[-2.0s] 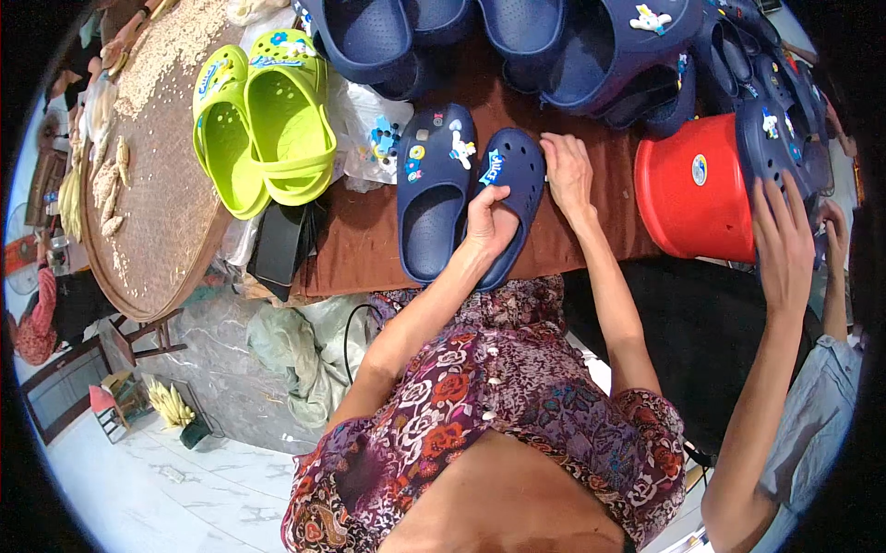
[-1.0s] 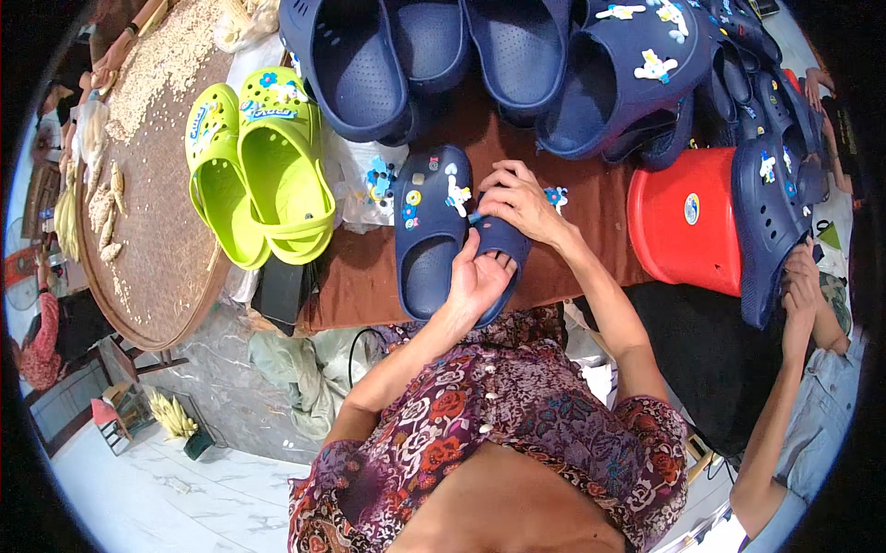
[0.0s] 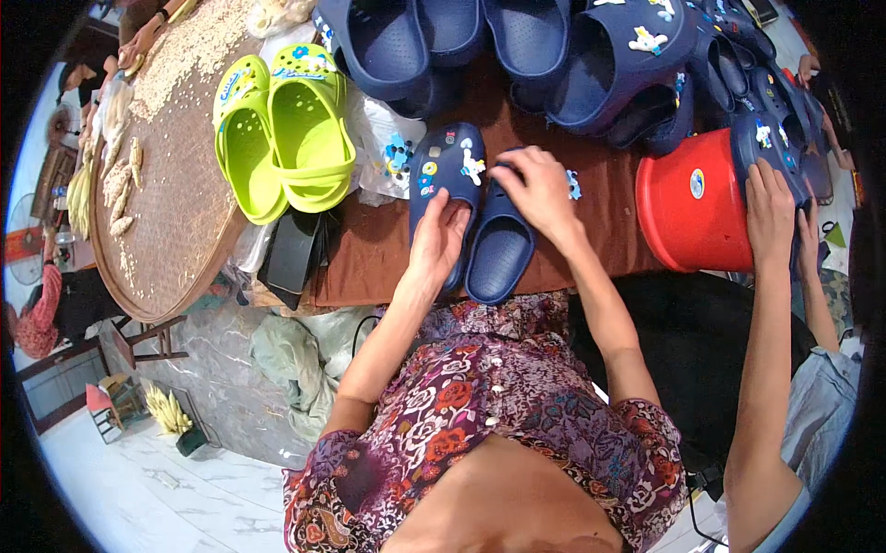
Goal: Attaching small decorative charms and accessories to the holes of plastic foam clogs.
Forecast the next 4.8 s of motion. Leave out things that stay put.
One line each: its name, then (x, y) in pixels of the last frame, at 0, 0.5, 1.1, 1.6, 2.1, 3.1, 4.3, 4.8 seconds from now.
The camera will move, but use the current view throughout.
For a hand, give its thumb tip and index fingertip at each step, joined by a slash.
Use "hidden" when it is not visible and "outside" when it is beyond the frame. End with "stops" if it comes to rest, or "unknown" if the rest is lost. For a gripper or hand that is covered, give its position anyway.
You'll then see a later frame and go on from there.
navy foam clog: (444, 200) (445, 203) (445, 203) (445, 208) (450, 214) (447, 219) (447, 220) (454, 224)
white cartoon dog charm: (472, 167) (478, 166) (484, 155) (569, 180) (575, 179) (575, 179) (575, 179) hidden
left hand: (441, 192)/(451, 188) (458, 191)/(458, 180) (451, 184)/(453, 169) (444, 195)/(447, 185) (448, 199)/(452, 192) (450, 188)/(420, 165) (433, 184)/(420, 175) (438, 187)/(421, 182)
right hand: (496, 171)/(506, 160) (465, 174)/(491, 169) (493, 163)/(497, 162) (570, 191)/(578, 174) (518, 214)/(526, 191) (453, 161)/(461, 131) (467, 160)/(481, 138) (476, 150)/(486, 145)

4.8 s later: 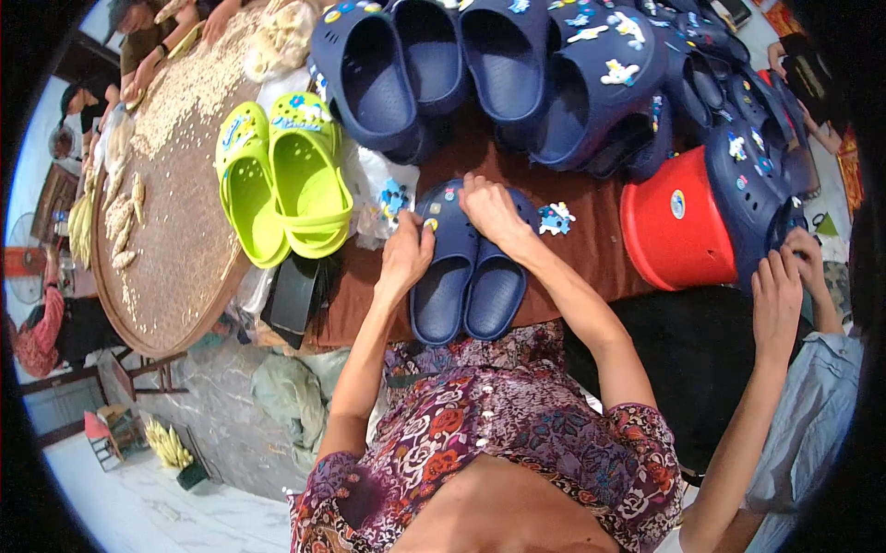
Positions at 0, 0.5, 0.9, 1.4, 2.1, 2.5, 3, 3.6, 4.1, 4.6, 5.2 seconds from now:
navy foam clog: (444, 259) (444, 259) (444, 259) (444, 259) (444, 259) (444, 259) (444, 259) (444, 259) (444, 259) (437, 248) (425, 243)
blue flower charm: hidden hidden (413, 236) (460, 216) hidden hidden hidden hidden hidden hidden hidden
left hand: (429, 228)/(414, 223) (424, 230)/(413, 223) (408, 237)/(406, 219) (445, 210)/(446, 197) (416, 218)/(412, 204) (438, 242)/(415, 228) (438, 226)/(408, 230) (418, 215)/(411, 218) (414, 221)/(406, 226) (410, 280)/(431, 275) (393, 242)/(413, 225)
right hand: (463, 190)/(473, 184) (511, 175)/(505, 174) (550, 205)/(550, 201) (492, 220)/(492, 206) (564, 217)/(565, 207) (560, 223)/(562, 214) (485, 227)/(487, 219) (483, 224)/(484, 215) (461, 250)/(466, 226) (441, 263)/(447, 252) (430, 249)/(451, 231)

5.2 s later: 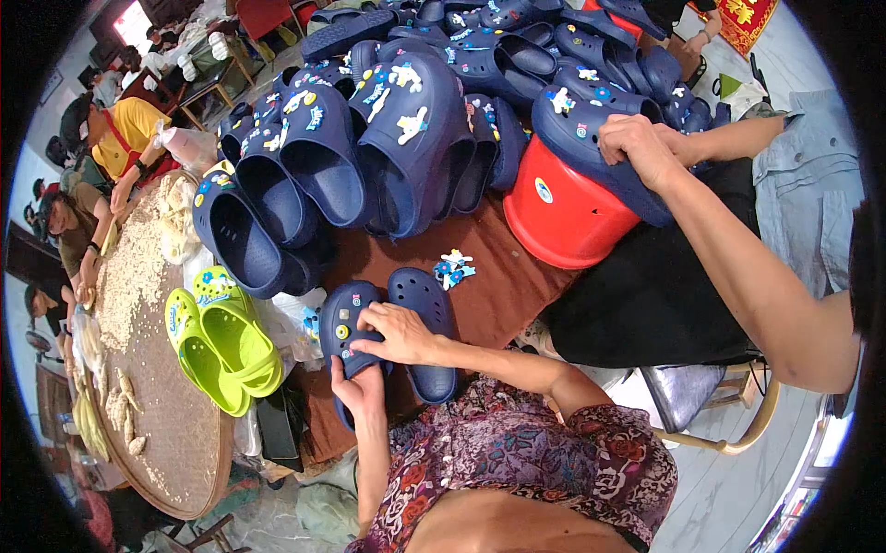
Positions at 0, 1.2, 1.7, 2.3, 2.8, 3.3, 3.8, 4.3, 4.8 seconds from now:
round yellow charm: (342, 332) hidden (358, 320) (361, 319) (385, 284) hidden hidden hidden hidden
left hand: (334, 356)/(344, 335) (344, 357)/(353, 339) (349, 346)/(352, 332) (351, 343)/(351, 330) (341, 345)/(345, 329) (340, 346)/(348, 330) (351, 346)/(362, 334) stops
right hand: (356, 350)/(367, 328) (352, 333)/(363, 323) (354, 328)/(370, 311) (359, 318)/(373, 311) (390, 284)/(399, 276) (447, 260)/(452, 249) (369, 342)/(376, 322) (362, 346)/(377, 322) (363, 334)/(372, 326)

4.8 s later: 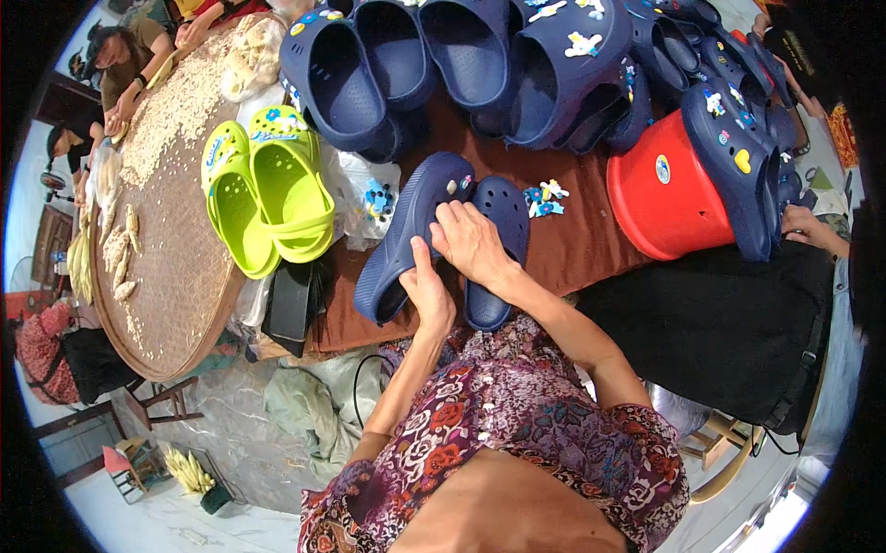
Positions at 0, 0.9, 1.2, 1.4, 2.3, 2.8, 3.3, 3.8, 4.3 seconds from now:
navy foam clog: (413, 236) (422, 241) (420, 241) (420, 242) (417, 248) (414, 262) (416, 258) (422, 255) (426, 255)
left hand: (414, 239)/(427, 232) (387, 241)/(399, 236) (385, 240)/(399, 234) (390, 233)/(405, 225) (400, 228)/(418, 202) (408, 243)/(424, 231) (413, 243)/(424, 233) (440, 252)/(400, 216) (460, 246)/(413, 194)
right hand: (431, 229)/(445, 223) (531, 191)/(545, 185) (467, 188)/(475, 163) (441, 197)/(447, 168) (439, 200)/(448, 180) (455, 192)/(452, 179) (442, 215)/(442, 187) stops

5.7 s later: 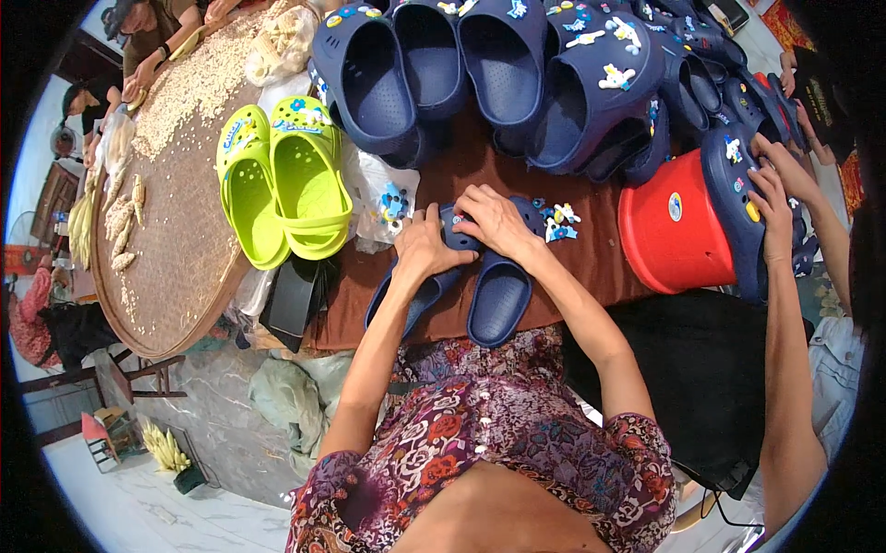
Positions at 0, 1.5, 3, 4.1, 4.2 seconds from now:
navy foam clog: (504, 270) (506, 269) (494, 226) (462, 286) (454, 297)
navy foam clog: (432, 264) (429, 264) (434, 229) (398, 275) (393, 286)
navy clog with white charms: (597, 88) (597, 88) (597, 88) (617, 119) (608, 147)
left hand: (469, 256)/(429, 204) (399, 270)/(397, 243) (466, 259)/(447, 231) (427, 298)/(419, 278) (417, 311)/(411, 288)
right hand: (458, 226)/(461, 211) (516, 282)/(538, 256) (563, 152)/(595, 145) (600, 186)/(620, 176) (589, 224)/(609, 208)

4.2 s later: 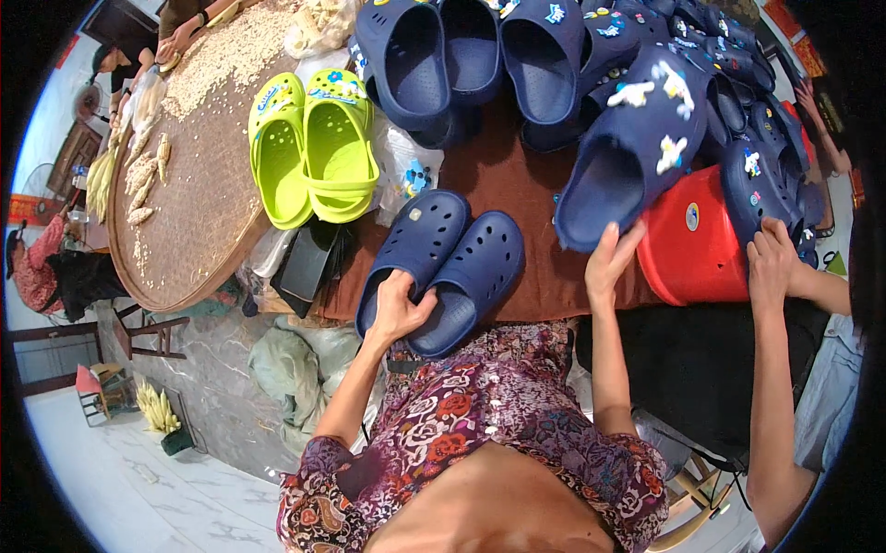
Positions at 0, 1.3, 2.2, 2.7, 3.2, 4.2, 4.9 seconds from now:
navy foam clog: (468, 281) (440, 259) stops
navy foam clog: (410, 261) (382, 261) stops
navy clog with white charms: (633, 149) (508, 238) stops
white cartoon dog charm: (630, 94) (630, 94) (498, 195) (502, 191) (507, 186) hidden hidden
white and blue cartoon charm: (674, 86) (674, 86) (674, 86) (674, 86) (674, 86) (674, 86) (523, 173)
left hand: (430, 289)/(427, 266) (414, 270)/(397, 264) (515, 206)/(482, 185) (492, 190)/(479, 184) (510, 187)/(500, 186) (508, 238)/(508, 206) (499, 234)/(511, 208)
right hand: (609, 223)/(629, 211) (519, 294)/(534, 277) (529, 223)/(547, 227) (542, 223)/(547, 229) (537, 215)/(545, 193) (557, 202)/(569, 190) (512, 180)/(527, 164)

